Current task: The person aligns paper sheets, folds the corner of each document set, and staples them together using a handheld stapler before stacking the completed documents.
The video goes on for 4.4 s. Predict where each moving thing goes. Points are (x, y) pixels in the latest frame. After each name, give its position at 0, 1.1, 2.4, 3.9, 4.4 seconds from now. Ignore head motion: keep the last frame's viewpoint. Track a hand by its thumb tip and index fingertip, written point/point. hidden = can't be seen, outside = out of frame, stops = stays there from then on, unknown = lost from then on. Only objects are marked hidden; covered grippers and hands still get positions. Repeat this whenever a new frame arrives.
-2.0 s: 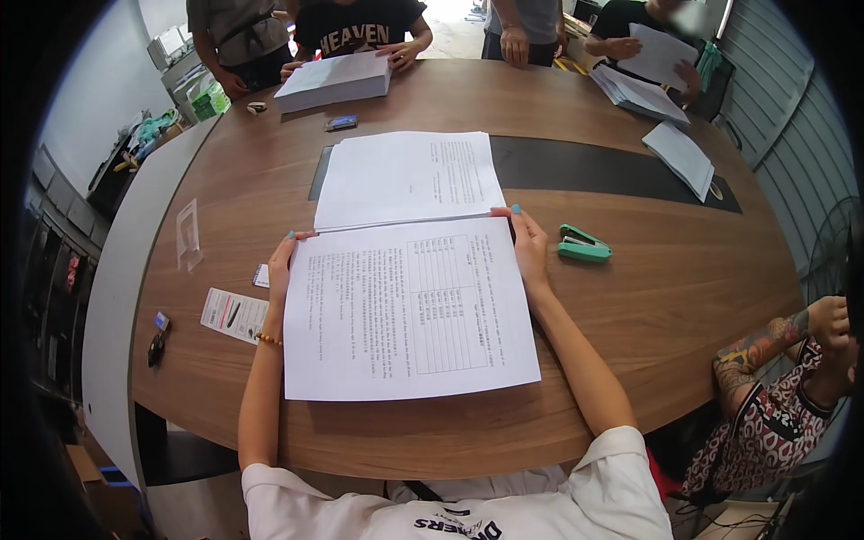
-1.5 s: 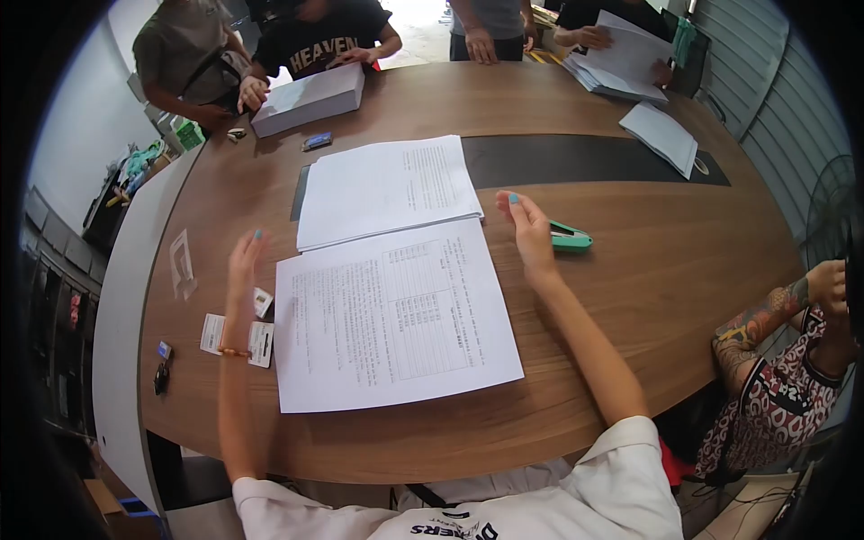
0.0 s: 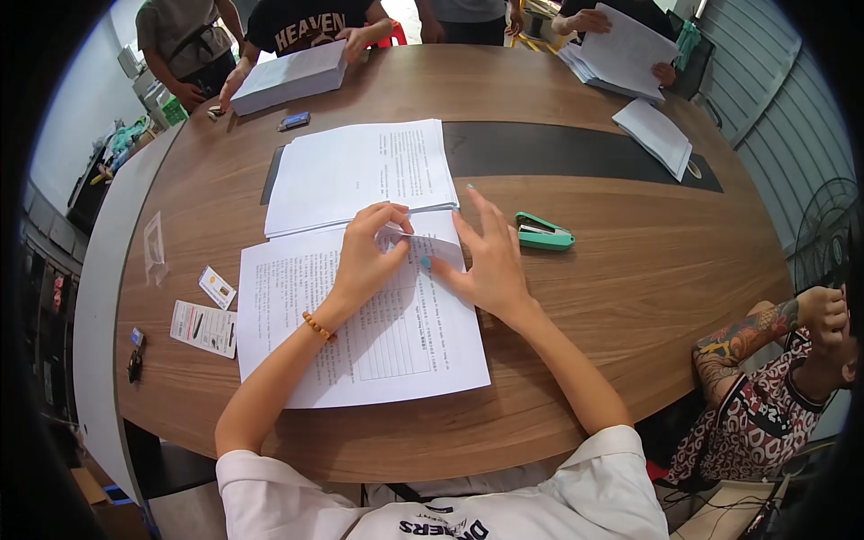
green stapler: (544, 234) (544, 234) (544, 234) (544, 234) (529, 222)
left hand: (402, 242)/(402, 235) (406, 245)/(407, 238) (395, 247)/(402, 240) (399, 235)/(414, 207) (398, 235)/(414, 208)
right hand: (437, 263)/(458, 212) (444, 258)/(441, 223) (441, 257)/(443, 222) (502, 226)/(502, 182) (533, 222)/(522, 199)

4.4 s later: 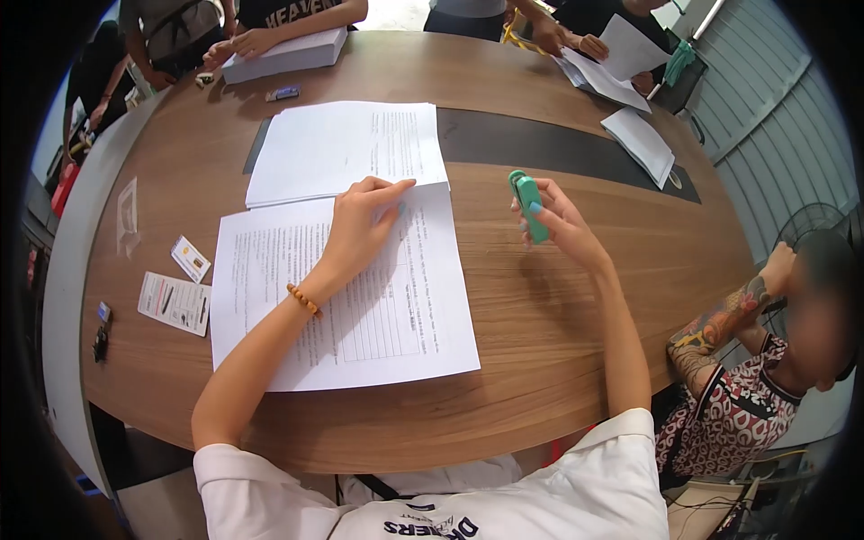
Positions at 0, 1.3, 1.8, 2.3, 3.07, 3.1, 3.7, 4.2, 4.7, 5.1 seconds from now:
green stapler: (528, 207) (459, 191) (470, 196) (459, 191) (459, 188) (458, 188) (457, 184) (456, 182) (451, 183) (508, 184)
right hand: (531, 207)/(519, 186) (464, 216)/(461, 189) (472, 226)/(468, 194) (457, 218)/(462, 196) (457, 214)/(463, 194) (458, 214)/(462, 194) (457, 211)/(463, 192) (453, 209)/(466, 196) (452, 208)/(465, 193) (505, 210)/(506, 187)

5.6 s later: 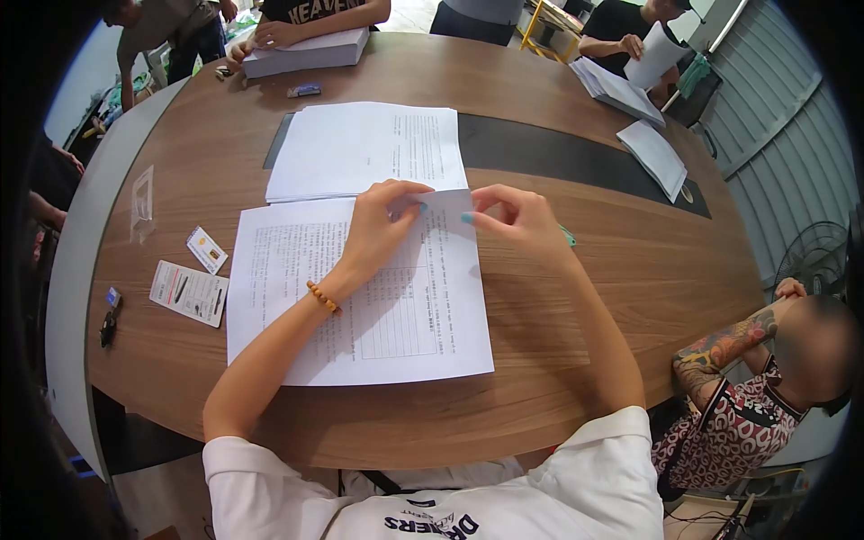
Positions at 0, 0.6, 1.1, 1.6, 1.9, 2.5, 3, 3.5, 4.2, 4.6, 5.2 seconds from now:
set of printed sheets: (359, 292) (366, 73) (373, 148) stops
left hand: (413, 211)/(427, 193) (225, 59)/(224, 48) (278, 186)/(290, 179) (266, 168)/(273, 149) (283, 168)/(286, 156) (418, 224)/(419, 195) (416, 225)/(429, 192) (410, 221)/(418, 204) (413, 224)/(414, 209) (414, 225)/(410, 208) (413, 225)/(426, 210)
right hand: (476, 216)/(475, 202) (520, 27)/(504, 4) (472, 174)/(450, 168) (474, 174)/(460, 168) (464, 182)/(461, 170) (475, 230)/(483, 198) (456, 240)/(462, 211) (470, 224)/(482, 188) (452, 246)/(466, 199) (454, 246)/(471, 205) (458, 242)/(467, 201)

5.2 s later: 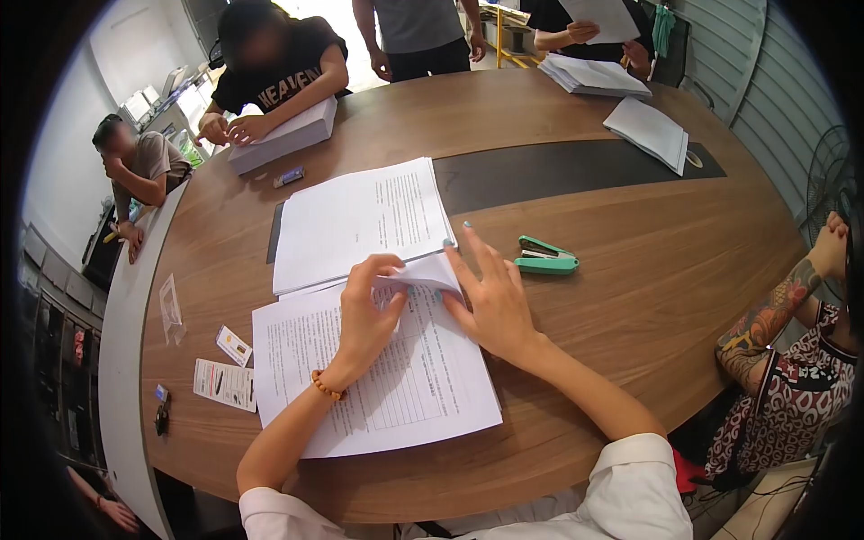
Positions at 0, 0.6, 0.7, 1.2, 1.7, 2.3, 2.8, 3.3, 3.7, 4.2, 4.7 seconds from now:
green stapler: (545, 256) (545, 256) (545, 256) (545, 256) (545, 256) (537, 239) (469, 247) (476, 245) (487, 251) (474, 254) (465, 254)
left hand: (400, 295)/(407, 279) (400, 296)/(404, 286) (402, 297)/(408, 288) (401, 295)/(409, 286) (402, 291)/(410, 257) (408, 290)/(418, 254) stops
right hand: (448, 299)/(445, 258) (450, 296)/(448, 260) (452, 298)/(449, 264) (452, 298)/(450, 266) (477, 279)/(489, 223) (534, 258)/(546, 240) (477, 232)/(461, 247) (481, 231)/(472, 242) (485, 258)/(486, 241) (477, 269)/(479, 245) (464, 270)/(475, 250)

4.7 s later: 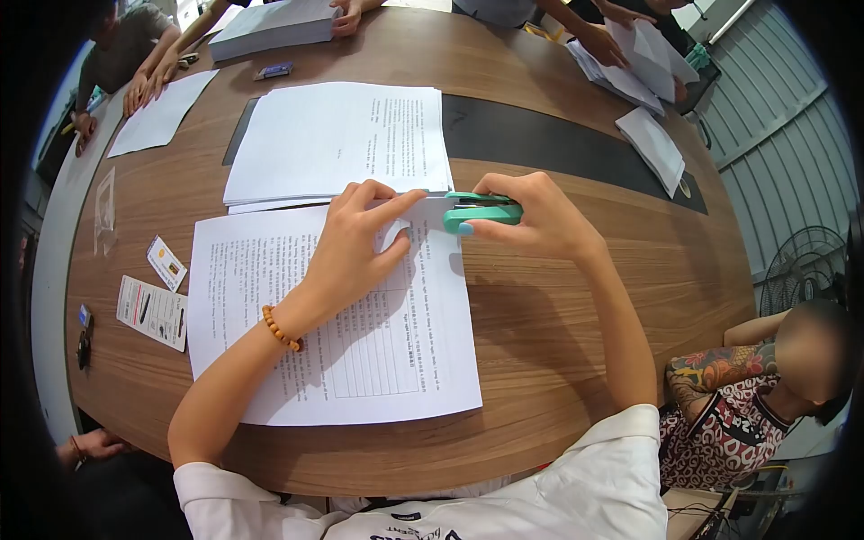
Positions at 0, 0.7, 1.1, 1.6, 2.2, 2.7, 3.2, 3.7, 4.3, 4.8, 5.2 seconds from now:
green stapler: (482, 212) (477, 211) (478, 208) (564, 223) (570, 224) (565, 222) (560, 221) (531, 231) (499, 217) stops
set of printed sheets: (332, 312) (332, 312) (333, 311) (334, 303) outside (331, 144) (337, 136) stops
left hand: (398, 238)/(421, 195) (397, 239)/(421, 198) (402, 236)/(418, 199) (398, 220)/(407, 189) outside (397, 178)/(395, 174) (403, 190)/(412, 179) (407, 204)/(408, 193) (408, 211)/(415, 198) stops
right hand: (471, 229)/(485, 208) (466, 228)/(483, 213) (466, 222)/(480, 206) (573, 211)/(557, 212) (573, 212)/(558, 212) (568, 211)/(554, 213) (562, 215)/(551, 215) (520, 230)/(536, 198) (494, 136)/(452, 112) (480, 130)/(440, 112) (476, 206)/(456, 192)

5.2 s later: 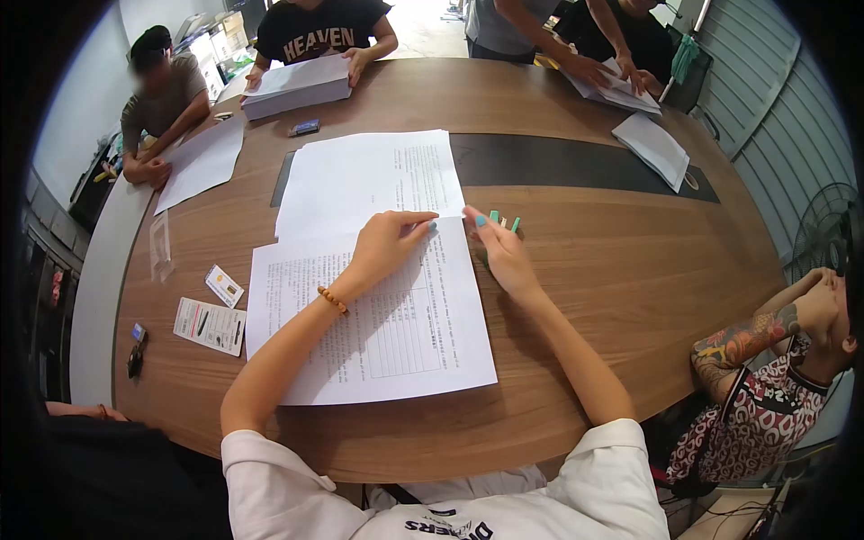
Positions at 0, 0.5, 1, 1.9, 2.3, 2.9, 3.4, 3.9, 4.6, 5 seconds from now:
right hand: (478, 219)/(464, 212) (470, 223)/(454, 215) (469, 229)/(470, 211) (456, 238)/(464, 218) (460, 235)/(462, 220) (463, 235)/(462, 221) (451, 253)/(464, 216) (447, 258)/(459, 221) (441, 263)/(458, 218) (445, 268)/(456, 222)

